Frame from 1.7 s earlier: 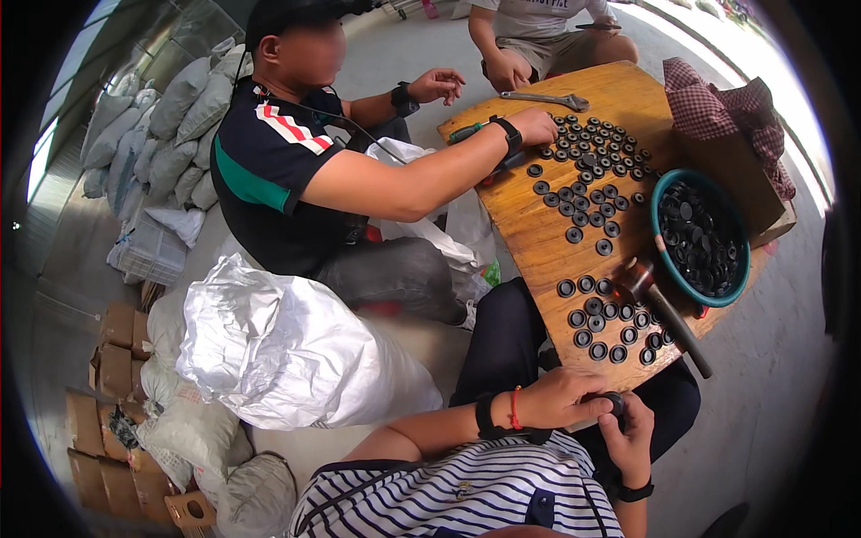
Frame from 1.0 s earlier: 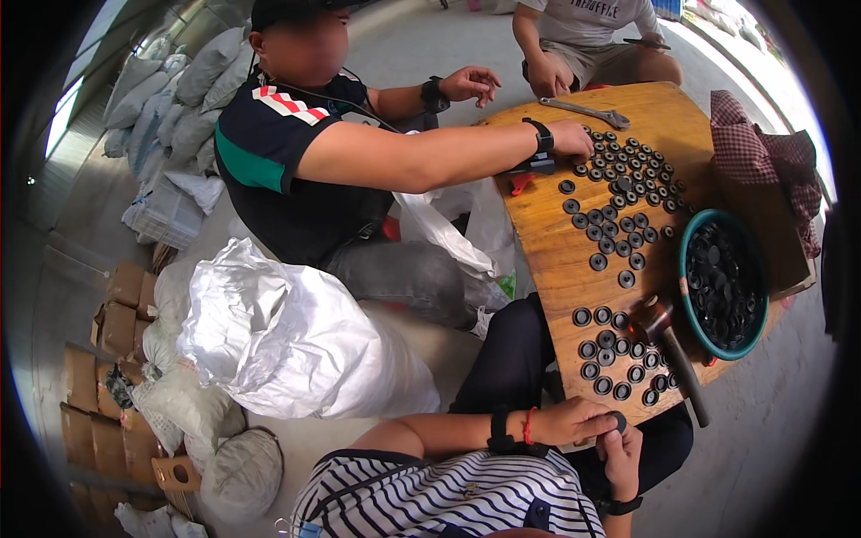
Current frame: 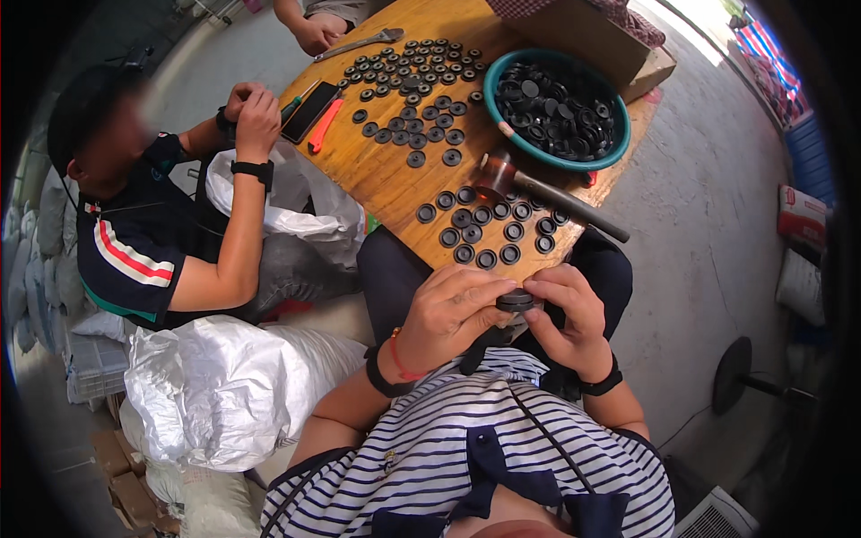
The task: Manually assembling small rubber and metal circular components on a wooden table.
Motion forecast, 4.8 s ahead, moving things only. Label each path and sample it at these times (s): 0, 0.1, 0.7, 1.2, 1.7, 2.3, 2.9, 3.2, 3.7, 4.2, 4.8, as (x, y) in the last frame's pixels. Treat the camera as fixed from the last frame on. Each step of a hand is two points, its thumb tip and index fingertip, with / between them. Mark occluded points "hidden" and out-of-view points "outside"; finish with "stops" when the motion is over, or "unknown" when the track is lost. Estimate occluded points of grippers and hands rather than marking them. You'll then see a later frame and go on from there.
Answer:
black round rubber wheel: (514, 300) (519, 309) (531, 341) (539, 317) (526, 308) (506, 285) (499, 285) (507, 298) (487, 260) (459, 243) (468, 252)
left hand: (504, 316)/(512, 284) (510, 323)/(518, 291) (531, 348)/(532, 325) (536, 337)/(531, 302) (526, 333)/(526, 301) (500, 306)/(498, 263) (493, 302)/(482, 253) (494, 307)/(494, 256) (481, 274)/(468, 253) (452, 256)/(440, 238) (461, 265)/(448, 242)
right hand: (526, 312)/(528, 286) (527, 320)/(531, 296) (531, 352)/(545, 332) (540, 324)/(549, 303) (527, 321)/(532, 296) (512, 299)/(498, 286) (510, 301)/(506, 288) (519, 309)/(522, 268) (488, 280)/(505, 260) (481, 307)/(488, 294) (475, 304)/(483, 284)

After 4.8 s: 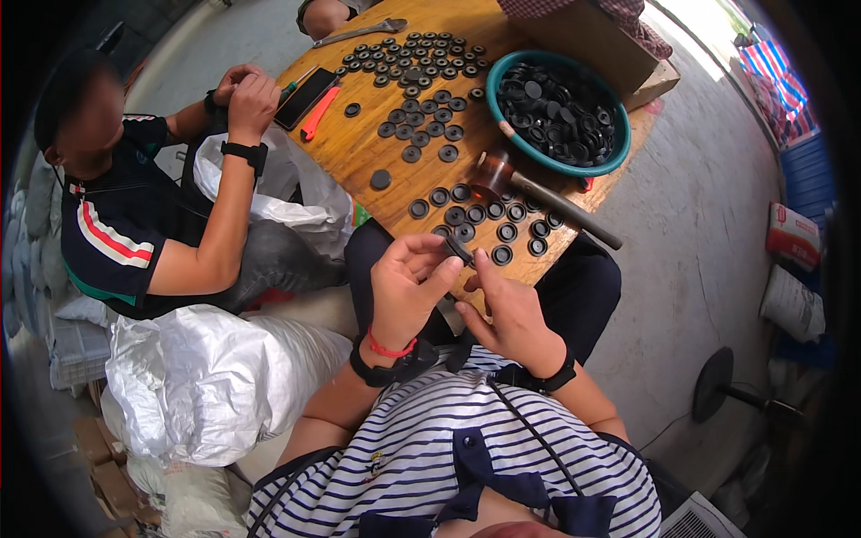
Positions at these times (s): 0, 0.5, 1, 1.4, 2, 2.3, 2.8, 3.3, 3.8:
black round rubber wheel: (459, 250) (456, 250) (488, 275) (507, 300) (498, 300) (506, 293) (512, 293) (511, 300) (497, 451)
left hand: (451, 263)/(438, 239) (450, 266)/(439, 242) (471, 304)/(463, 262) (495, 315)/(491, 285) (496, 306)/(503, 322) (505, 300)/(510, 319) (513, 297)/(511, 322) (518, 316)/(511, 320) (489, 443)/(491, 440)
right hand: (464, 304)/(472, 283) (469, 309)/(475, 298) (496, 281)/(478, 281) (494, 327)/(511, 312) (500, 310)/(495, 323) (513, 299)/(506, 321) (522, 298)/(509, 322) (523, 299)/(515, 327) (498, 445)/(520, 433)

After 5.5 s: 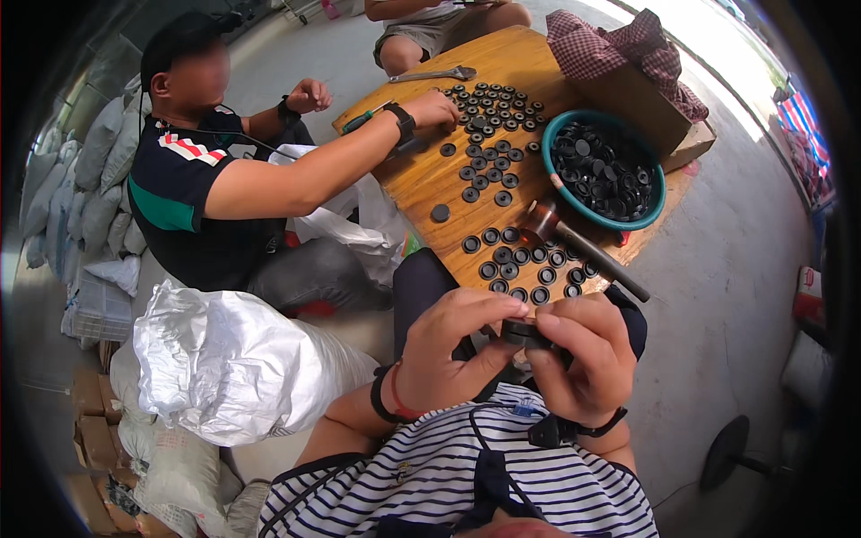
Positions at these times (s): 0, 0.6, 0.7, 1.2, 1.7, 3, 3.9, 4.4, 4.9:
black round rubber wheel: (526, 332) (498, 319) (498, 324) (514, 309) (513, 304) (498, 292) hidden hidden hidden
left hand: (513, 350)/(513, 317) (508, 336)/(500, 303) (510, 344)/(502, 311) (519, 329)/(513, 296) (509, 318)/(502, 287) (488, 302)/(482, 270) (372, 220)/(382, 226) (382, 215)/(391, 213) (409, 235)/(402, 229)
right hand: (524, 351)/(541, 317) (510, 329)/(511, 299) (509, 336)/(511, 307) (516, 322)/(524, 299) (520, 313)/(526, 283) (510, 309)/(496, 303) (548, 323)/(539, 322) (570, 312)/(555, 322) (565, 312)/(551, 324)

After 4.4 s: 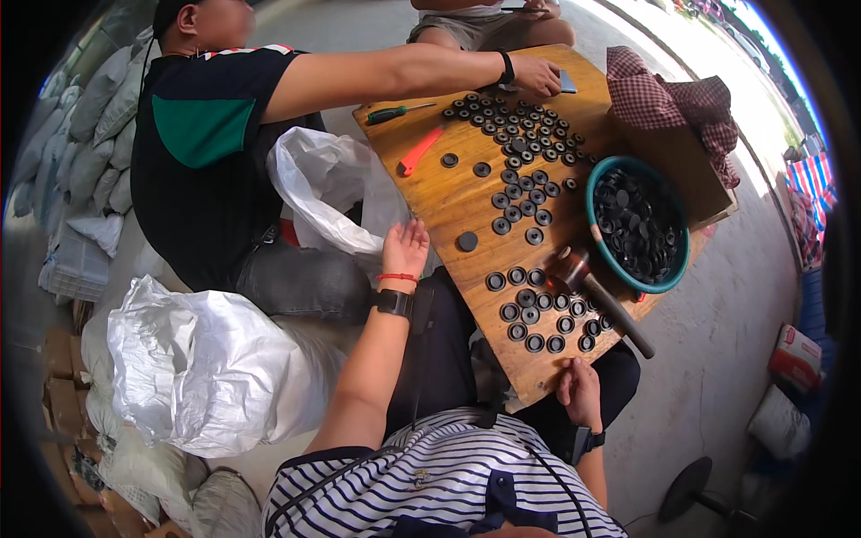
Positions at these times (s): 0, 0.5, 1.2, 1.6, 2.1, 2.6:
black round rubber wheel: (467, 241) (467, 241) (461, 238) (481, 240) (474, 237) (484, 248)
left hand: (397, 223)/(406, 222) (427, 253)/(420, 245) (457, 252)/(447, 230) (482, 249)/(472, 232) (477, 247)/(468, 230) (482, 258)/(477, 239)
right hand: (580, 358)/(564, 366) (575, 358)/(560, 367) (562, 370)/(542, 374) (567, 366)/(547, 368) (564, 366)/(554, 362) (503, 350)/(496, 316)

